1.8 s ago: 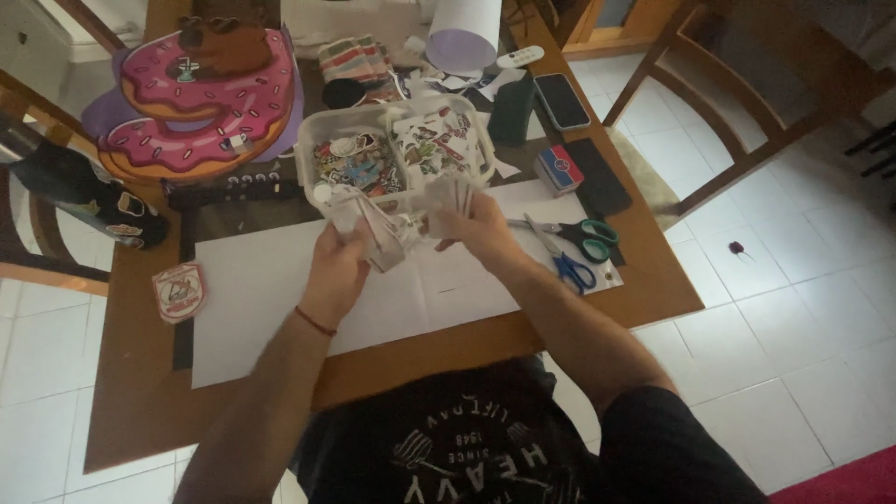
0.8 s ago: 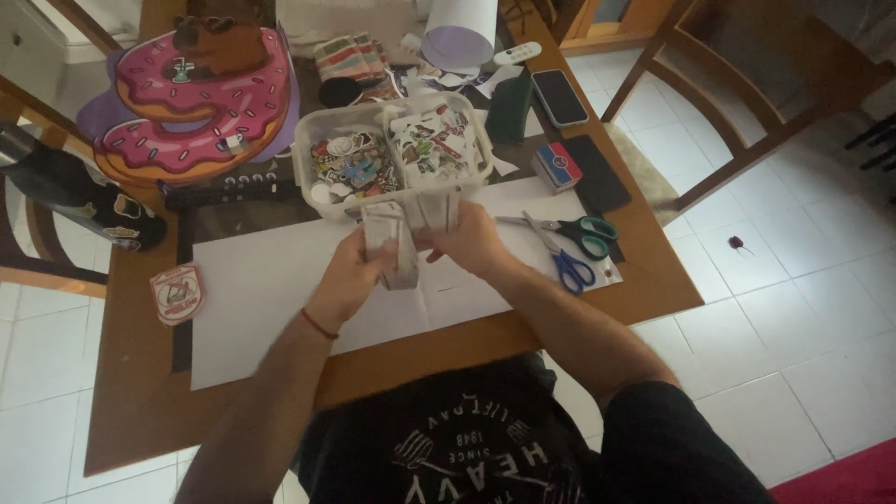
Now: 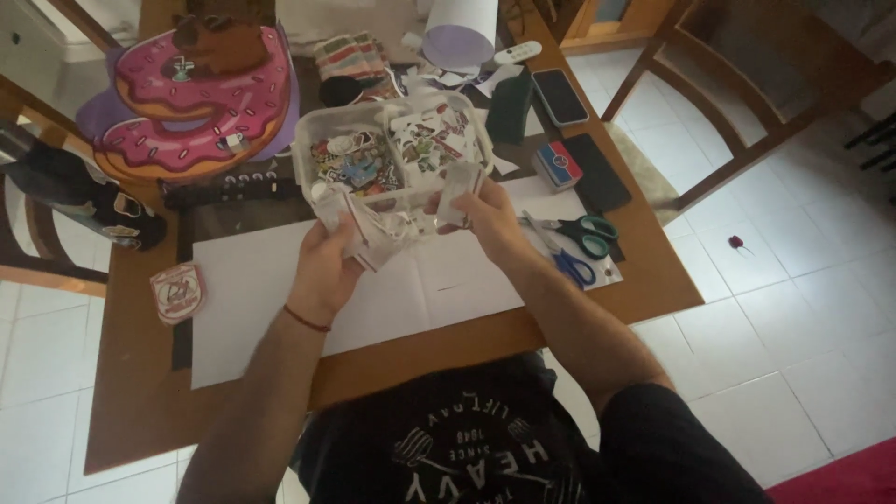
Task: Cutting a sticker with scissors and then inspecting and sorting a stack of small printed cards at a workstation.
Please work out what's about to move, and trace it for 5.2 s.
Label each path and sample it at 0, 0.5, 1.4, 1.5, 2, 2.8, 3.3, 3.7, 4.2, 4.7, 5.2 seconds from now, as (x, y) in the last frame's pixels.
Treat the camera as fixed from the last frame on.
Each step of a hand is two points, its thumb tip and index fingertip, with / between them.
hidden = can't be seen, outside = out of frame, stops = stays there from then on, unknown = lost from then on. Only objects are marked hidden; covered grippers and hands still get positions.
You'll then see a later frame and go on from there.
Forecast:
thick stack of small clear packets with red stripes: (357, 227) (384, 243) (368, 231) (365, 230) (378, 238) (358, 224) (366, 228) (388, 242) (356, 226) (360, 227) (386, 242)
thin stack of small clear packets with red stripes: (459, 192) (444, 199) (450, 195) (449, 195) (441, 203) (452, 196) (444, 199) (430, 214) (455, 195) (449, 196) (433, 212)
left hand: (349, 209)/(345, 198) (392, 232)/(390, 222) (369, 216)/(363, 199) (367, 214)/(361, 198) (381, 219)/(379, 212) (359, 206)/(349, 190) (366, 216)/(359, 197) (398, 233)/(401, 235) (360, 207)/(355, 190) (365, 211)/(358, 191) (391, 234)/(388, 226)
right hand: (451, 200)/(440, 181) (431, 216)/(433, 198) (441, 202)/(432, 193) (436, 205)/(431, 193) (425, 219)/(428, 202) (436, 199)/(430, 200) (430, 213)/(429, 202) (406, 234)/(416, 220) (435, 199)/(432, 198) (431, 210)/(432, 192) (414, 230)/(424, 214)

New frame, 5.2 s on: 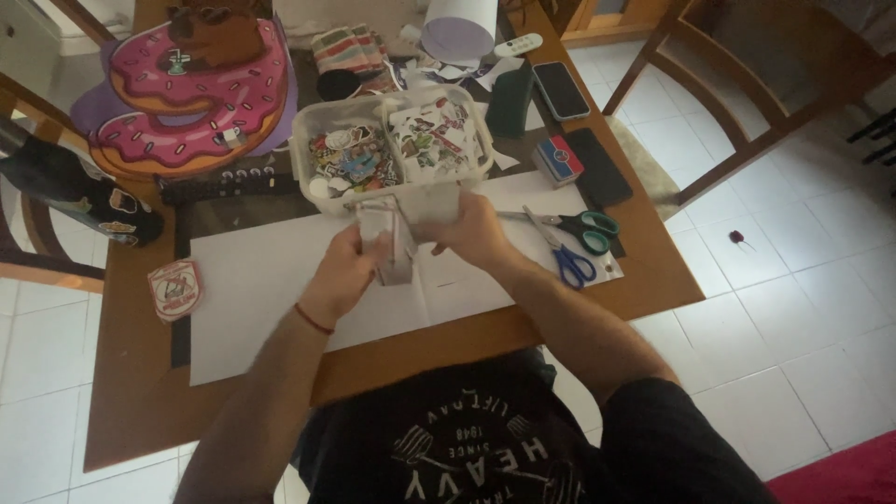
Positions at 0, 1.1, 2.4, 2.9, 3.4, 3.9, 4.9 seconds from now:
thick stack of small clear packets with red stripes: (385, 238) (356, 221) (352, 219) (383, 234) (364, 226) (357, 222) (379, 231)
thin stack of small clear packets with red stripes: (433, 209) (452, 190) (455, 188) (437, 201) (446, 198) (452, 192) (440, 203)
left hand: (390, 230)/(387, 222) (359, 202)/(352, 188) (350, 205)/(345, 186) (388, 214)/(391, 216) (367, 206)/(366, 192) (357, 206)/(354, 187) (378, 226)/(378, 216)
right hand: (413, 227)/(424, 210) (434, 201)/(434, 187) (439, 200)/(435, 187) (414, 215)/(425, 205) (429, 204)/(430, 205) (437, 203)/(432, 194) (418, 209)/(424, 225)

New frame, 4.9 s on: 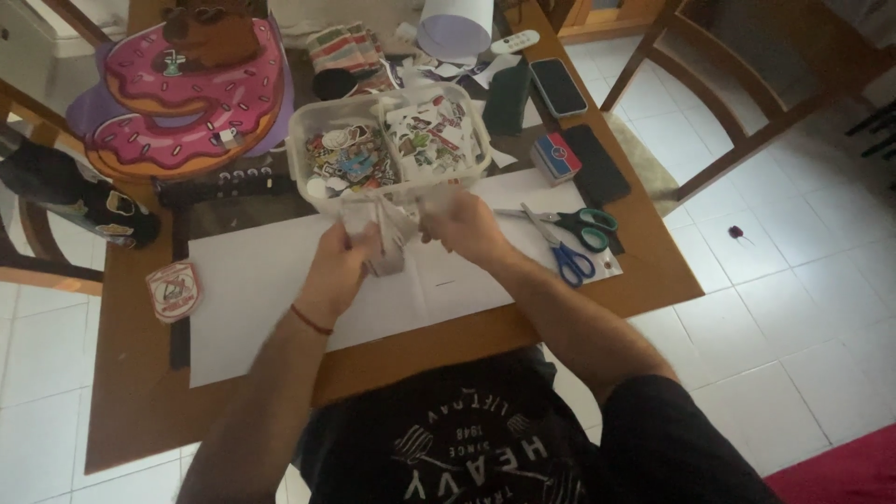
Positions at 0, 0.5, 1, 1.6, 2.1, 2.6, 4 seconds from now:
thick stack of small clear packets with red stripes: (377, 231) (349, 220) (364, 228) (379, 234) (349, 219) (370, 231) (352, 221)
thin stack of small clear packets with red stripes: (437, 203) (451, 186) (445, 191) (435, 206) (458, 186) (439, 199) (455, 184)
left hand: (375, 226)/(376, 216) (349, 206)/(344, 187) (368, 211)/(364, 194) (383, 237)/(387, 221) (348, 203)/(344, 184) (367, 215)/(369, 201) (350, 203)/(344, 185)
right hand: (415, 209)/(422, 225) (439, 199)/(436, 186) (428, 202)/(432, 188) (417, 222)/(426, 212) (449, 194)/(437, 180) (418, 214)/(423, 200) (441, 193)/(439, 183)

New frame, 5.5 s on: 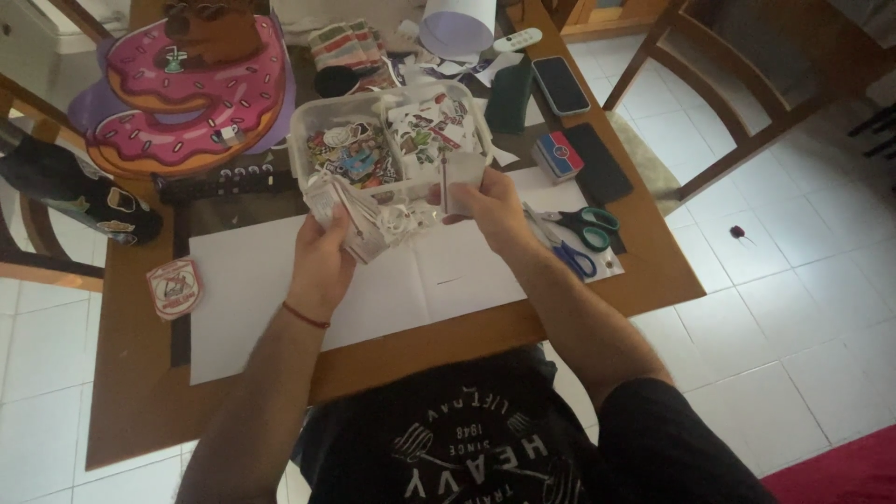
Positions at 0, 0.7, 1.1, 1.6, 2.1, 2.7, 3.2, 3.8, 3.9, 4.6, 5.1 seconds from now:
thick stack of small clear packets with red stripes: (349, 216) (387, 238) (352, 216) (352, 218) (387, 238) (363, 221) (358, 221) (390, 241) (394, 243) (349, 218) (377, 233)
thin stack of small clear packets with red stripes: (462, 181) (431, 210) (457, 184) (458, 182) (432, 206) (449, 190) (454, 188) (432, 207) (430, 208) (462, 182) (440, 199)
left hand: (344, 201)/(336, 183) (397, 231)/(398, 227) (358, 206)/(351, 182) (351, 206)/(345, 183) (397, 234)/(397, 228) (364, 212)/(358, 191) (360, 200)/(353, 182) (403, 235)/(402, 224) (406, 239)/(407, 228) (344, 205)/(335, 187) (379, 218)/(379, 203)
right hand: (449, 188)/(439, 179) (416, 233)/(425, 222) (444, 192)/(431, 189) (443, 190)/(436, 181) (416, 225)/(424, 216) (436, 185)/(427, 209) (442, 195)/(431, 182) (418, 226)/(425, 215) (412, 228)/(419, 219) (449, 189)/(437, 172) (420, 210)/(423, 200)

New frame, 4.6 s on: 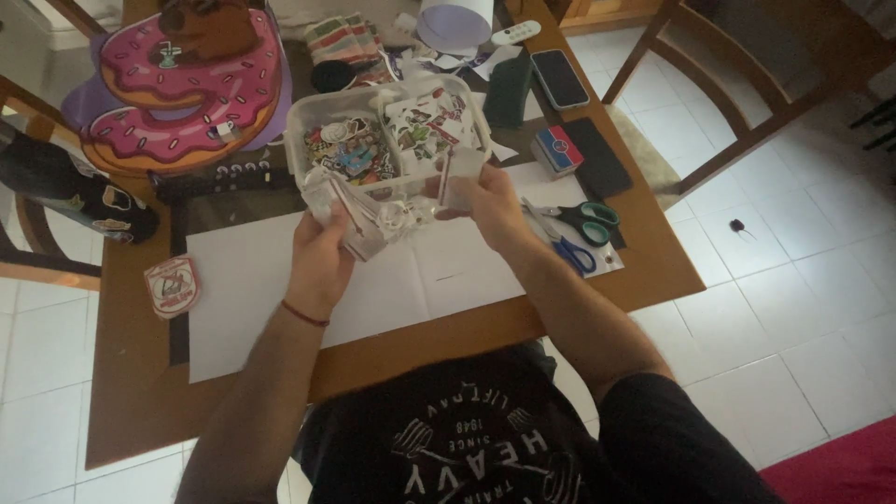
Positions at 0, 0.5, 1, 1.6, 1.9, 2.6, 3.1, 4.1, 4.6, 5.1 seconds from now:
thick stack of small clear packets with red stripes: (347, 214) (375, 229) (388, 236) (355, 218) (356, 219) (384, 234) (361, 220) (376, 227) (385, 234) (404, 239)
thin stack of small clear packets with red stripes: (461, 178) (439, 195) (432, 206) (452, 183) (453, 183) (432, 202) (443, 191) (436, 193) hidden hidden
left hand: (342, 201)/(333, 182) (377, 214)/(378, 199) (397, 229)/(397, 229) (356, 200)/(349, 184) (360, 200)/(351, 181) (391, 226)/(392, 217) (371, 206)/(363, 189) (378, 222)/(375, 209) (392, 227)/(386, 208) (434, 259)/(383, 190)
right hand: (448, 184)/(436, 167) (419, 206)/(422, 196) (408, 229)/(416, 219) (439, 197)/(426, 179) (439, 190)/(428, 176) (416, 220)/(418, 203) (419, 197)/(416, 201) (425, 200)/(422, 192) (373, 262)/(398, 211) (397, 256)/(402, 259)

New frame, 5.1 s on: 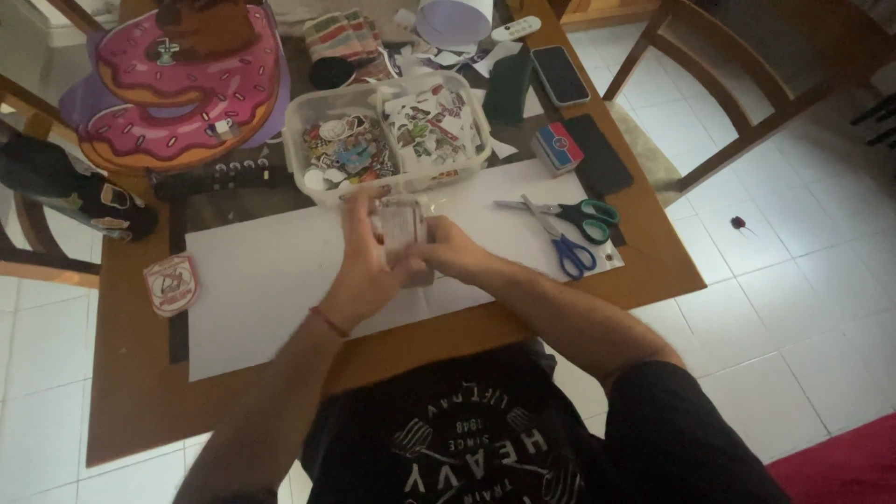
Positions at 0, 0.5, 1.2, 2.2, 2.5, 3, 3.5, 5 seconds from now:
thick stack of small clear packets with red stripes: (403, 237) (411, 243) (413, 249) (414, 260) (415, 261) (410, 253) (416, 264) (397, 253)
left hand: (433, 257)/(381, 187) (432, 276)/(419, 213) (443, 283)/(434, 223) (441, 283)/(424, 215) (444, 277)/(430, 209) (442, 265)/(405, 205) (439, 279)/(425, 223) (427, 261)/(401, 219)
right hand: (396, 254)/(401, 257) (409, 263)/(397, 259) (398, 258)/(379, 240) (406, 244)/(386, 209) (403, 251)/(391, 235) (399, 306)/(378, 256) (402, 263)/(391, 241) (404, 284)/(404, 254)

